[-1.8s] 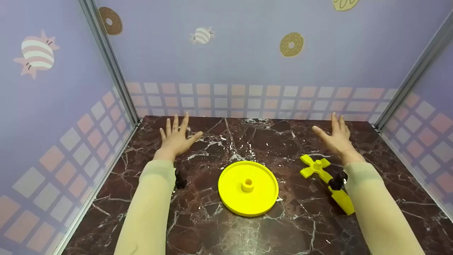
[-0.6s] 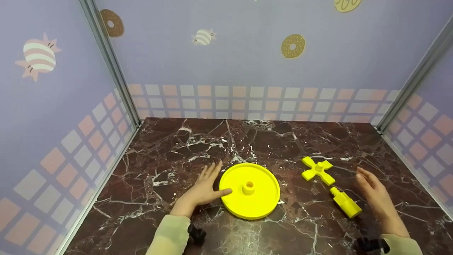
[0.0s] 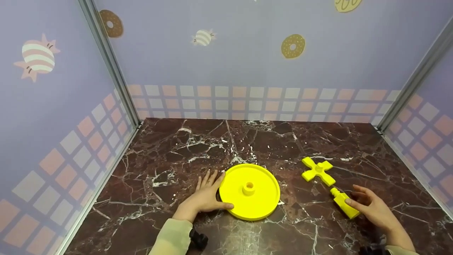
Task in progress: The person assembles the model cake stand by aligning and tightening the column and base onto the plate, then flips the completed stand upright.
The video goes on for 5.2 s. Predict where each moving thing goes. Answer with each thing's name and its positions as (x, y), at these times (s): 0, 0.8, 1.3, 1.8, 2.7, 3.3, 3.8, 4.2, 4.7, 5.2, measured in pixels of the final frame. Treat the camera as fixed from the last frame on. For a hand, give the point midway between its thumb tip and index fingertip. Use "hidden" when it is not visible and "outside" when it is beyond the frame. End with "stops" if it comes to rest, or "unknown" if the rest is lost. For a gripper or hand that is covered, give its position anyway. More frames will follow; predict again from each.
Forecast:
yellow cylindrical column: (345, 203) (345, 202) (346, 196) (339, 185) (289, 170) (259, 167) (253, 174) (252, 177) stops
right hand: (347, 189) (343, 203) (344, 197) (338, 184) (288, 164) (258, 160) (252, 167) (250, 170) (249, 173) (248, 174)

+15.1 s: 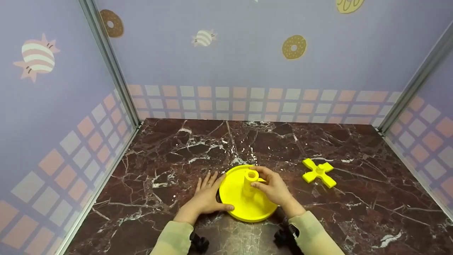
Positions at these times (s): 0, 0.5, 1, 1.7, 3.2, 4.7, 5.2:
yellow cross-shaped base: (319, 171) (319, 171) (319, 171) (319, 171) (316, 167) (269, 153) (256, 165)
right hand: (247, 173) (248, 172) (255, 168) (306, 153) (321, 171) (283, 153) (270, 156)

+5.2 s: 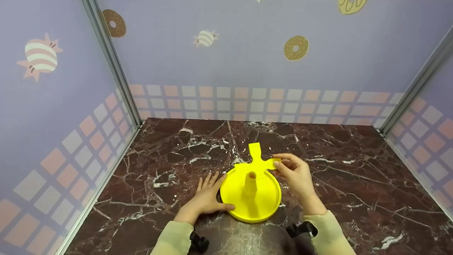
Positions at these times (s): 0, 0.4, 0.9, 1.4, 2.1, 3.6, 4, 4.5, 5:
right hand: (272, 157) (268, 159) (266, 162) (265, 165) (266, 172) (268, 166) (266, 174) (270, 168) (261, 155)

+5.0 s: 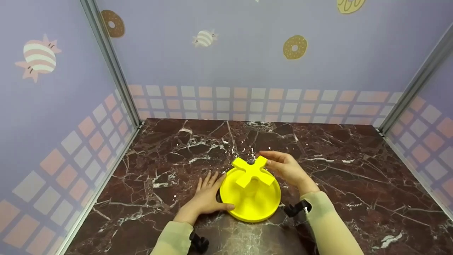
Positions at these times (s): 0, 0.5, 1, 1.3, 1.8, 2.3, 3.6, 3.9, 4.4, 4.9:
right hand: (260, 154) (264, 161) (267, 170) (266, 176) (267, 172) (261, 156) (268, 176) (267, 176) (258, 155) (262, 160)

